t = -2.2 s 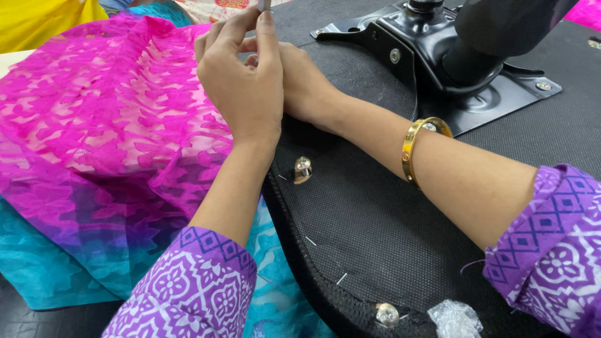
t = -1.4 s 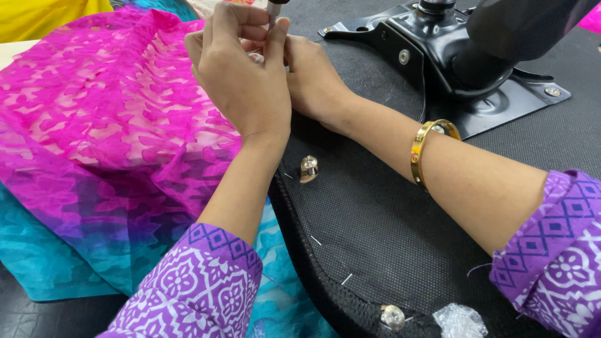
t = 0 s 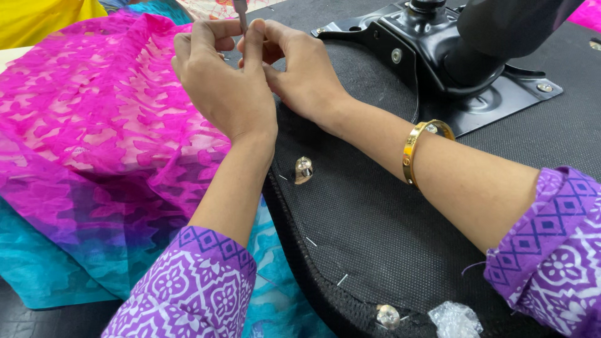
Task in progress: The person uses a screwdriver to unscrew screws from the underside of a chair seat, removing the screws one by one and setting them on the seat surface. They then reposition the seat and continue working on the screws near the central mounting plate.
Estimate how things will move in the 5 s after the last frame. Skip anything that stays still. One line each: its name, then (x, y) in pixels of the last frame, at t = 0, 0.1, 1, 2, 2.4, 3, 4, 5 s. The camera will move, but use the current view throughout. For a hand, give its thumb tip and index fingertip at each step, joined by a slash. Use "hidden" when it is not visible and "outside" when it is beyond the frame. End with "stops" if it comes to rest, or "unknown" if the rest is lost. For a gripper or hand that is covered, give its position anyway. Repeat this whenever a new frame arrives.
black-handled screwdriver: (241, 9) (243, 9) (247, 8) outside outside outside (250, 5) (234, 10)
left hand: (256, 23)/(237, 33) (258, 24)/(239, 31) (260, 23)/(238, 33) (410, 175)/(444, 114) (366, 145)/(375, 52) (251, 28)/(254, 8) (250, 28)/(243, 16) (246, 23)/(239, 30)
right hand: (245, 60)/(247, 35) (248, 61)/(253, 43) (247, 56)/(243, 51) (245, 54)/(239, 58) (248, 52)/(248, 59) (254, 53)/(238, 42) (257, 53)/(240, 51) (245, 60)/(235, 49)

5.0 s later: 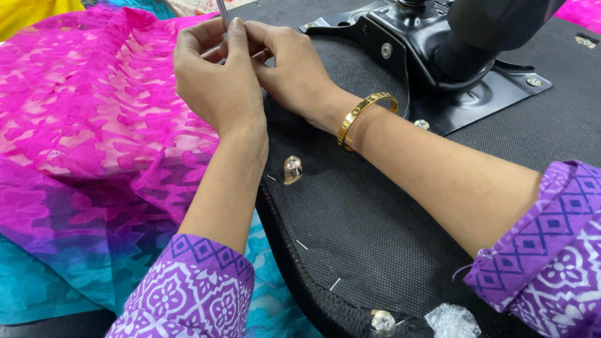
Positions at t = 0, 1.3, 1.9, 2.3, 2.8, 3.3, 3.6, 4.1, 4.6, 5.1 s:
black-handled screwdriver: (222, 8) (232, 5) (228, 5) (236, 5) (238, 7) (252, 9) (280, 8) (280, 4) (252, 36) (249, 38)
left hand: (235, 21)/(227, 28) (243, 20)/(236, 17) (243, 19)/(229, 26) (243, 17)/(236, 20) (252, 19)/(236, 28) (219, 44)/(225, 32) (248, 74)/(243, 55) (248, 85)/(255, 70) (252, 80)/(250, 69) (252, 84)/(246, 73)
right hand: (234, 59)/(224, 48) (232, 59)/(223, 49) (234, 58)/(229, 51) (232, 60)/(223, 44) (232, 68)/(222, 60) (234, 59)/(227, 47) (259, 34)/(249, 47) (263, 33)/(256, 56) (259, 42)/(253, 70) (257, 43)/(253, 72)

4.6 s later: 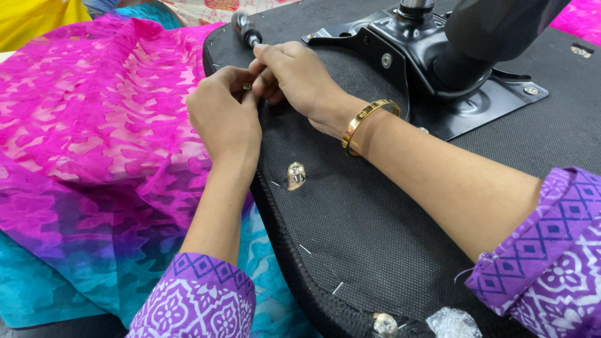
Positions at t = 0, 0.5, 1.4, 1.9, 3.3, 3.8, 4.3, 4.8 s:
black-handled screwdriver: (254, 40) (248, 38) outside outside (308, 64) (292, 90) stops
black office chair seat: (419, 159) (419, 159) (419, 159) (419, 159) (416, 147) (419, 141) stops
silver screw: (247, 87) (239, 88) (239, 87) (246, 85) (239, 72) stops
left hand: (253, 83)/(251, 72) (253, 87)/(247, 77) (258, 89)/(240, 77) (260, 90)/(242, 88) (285, 154)/(229, 156) (279, 152)/(234, 151) (277, 154)/(245, 159) (279, 153)/(255, 160)
right hand: (260, 46)/(254, 73) (258, 47)/(254, 75) (270, 32)/(260, 45) (310, 14)/(298, 42) (317, 88)/(314, 102) (341, 189)/(324, 124) (373, 206)/(347, 145) outside/(415, 210)

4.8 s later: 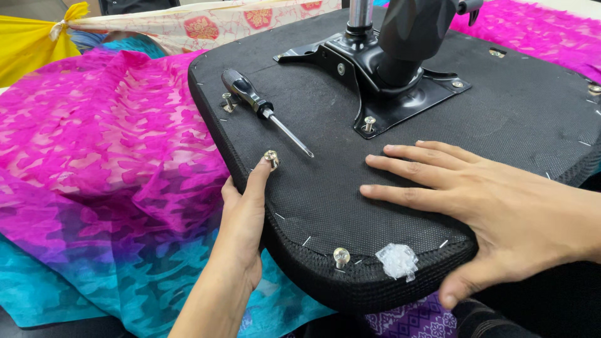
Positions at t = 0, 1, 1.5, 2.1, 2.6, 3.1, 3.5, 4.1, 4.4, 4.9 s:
black office chair seat: (380, 136) (383, 127) (387, 124) (374, 122) (367, 116) (339, 115) (298, 135) (322, 117) (298, 127) (287, 148)
left hand: (267, 156)/(248, 167) (214, 137)/(231, 141) (214, 162)/(228, 172) (249, 185)/(238, 194) (244, 177)/(240, 195) (153, 163)/(159, 177) (81, 184)/(95, 190) (106, 192)/(104, 208) (45, 195)/(70, 202) outside/(3, 205)
right hand: (445, 312)/(368, 184) (346, 287)/(299, 191) (392, 251)/(357, 171) (453, 129)/(448, 86) (494, 82)/(521, 67) (471, 79)/(467, 85) (424, 112)/(427, 94) (450, 85)/(437, 95) (434, 103)/(430, 111) (413, 139)/(406, 125)

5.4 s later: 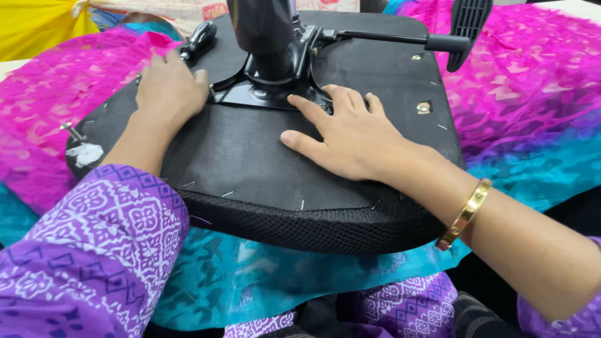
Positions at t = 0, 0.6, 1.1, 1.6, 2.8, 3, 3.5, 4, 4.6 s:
black-handled screwdriver: (188, 53) (179, 61) hidden (400, 64) (362, 47) (360, 47) (360, 26) (359, 27) (344, 27)
silver screw: (466, 82) (466, 82) (466, 82) (466, 82) (466, 82) (466, 82) (347, 106) stops
left hand: (200, 70)/(168, 55) (154, 65)/(154, 81) (210, 74)/(219, 76) (363, 99)/(361, 99) (353, 104)/(343, 93) (352, 103)/(344, 93) (355, 90)/(346, 85) (351, 91)/(349, 77) (351, 92)/(341, 82)
right hand: (288, 142)/(294, 97) (287, 139)/(293, 97) (305, 110)/(315, 55) (414, 16)/(404, 21) outside/(359, 18) (372, 0)/(354, 27) outside/(354, 12) (377, 1)/(373, 11) (365, 11)/(351, 17)

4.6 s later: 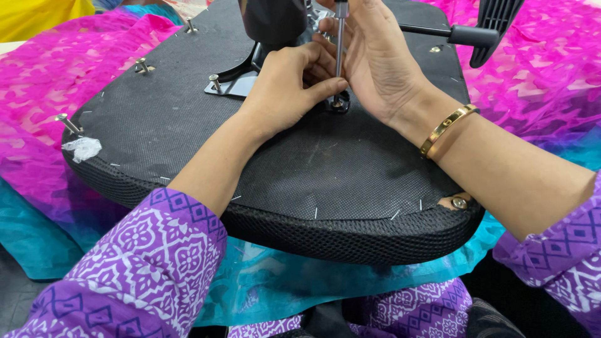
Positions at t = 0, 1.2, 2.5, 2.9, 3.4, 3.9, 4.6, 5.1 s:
black-handled screwdriver: (341, 13) (332, 39) (333, 30) (336, 20) (325, 21) (336, 15) (320, 15) (334, 15)
left hand: (343, 86)/(332, 76) (344, 82)/(327, 74) (341, 75)/(336, 72) (340, 75)/(336, 70) (344, 80)/(330, 68) (340, 80)/(334, 63) (337, 79)/(322, 59) (339, 88)/(322, 69)
right hand: outside/(343, 4) (324, 16)/(326, 23) (321, 28)/(332, 34) (321, 27)/(326, 27) (319, 38)/(315, 39) (335, 22)/(318, 30) (318, 32)/(323, 35) (325, 25)/(324, 33)

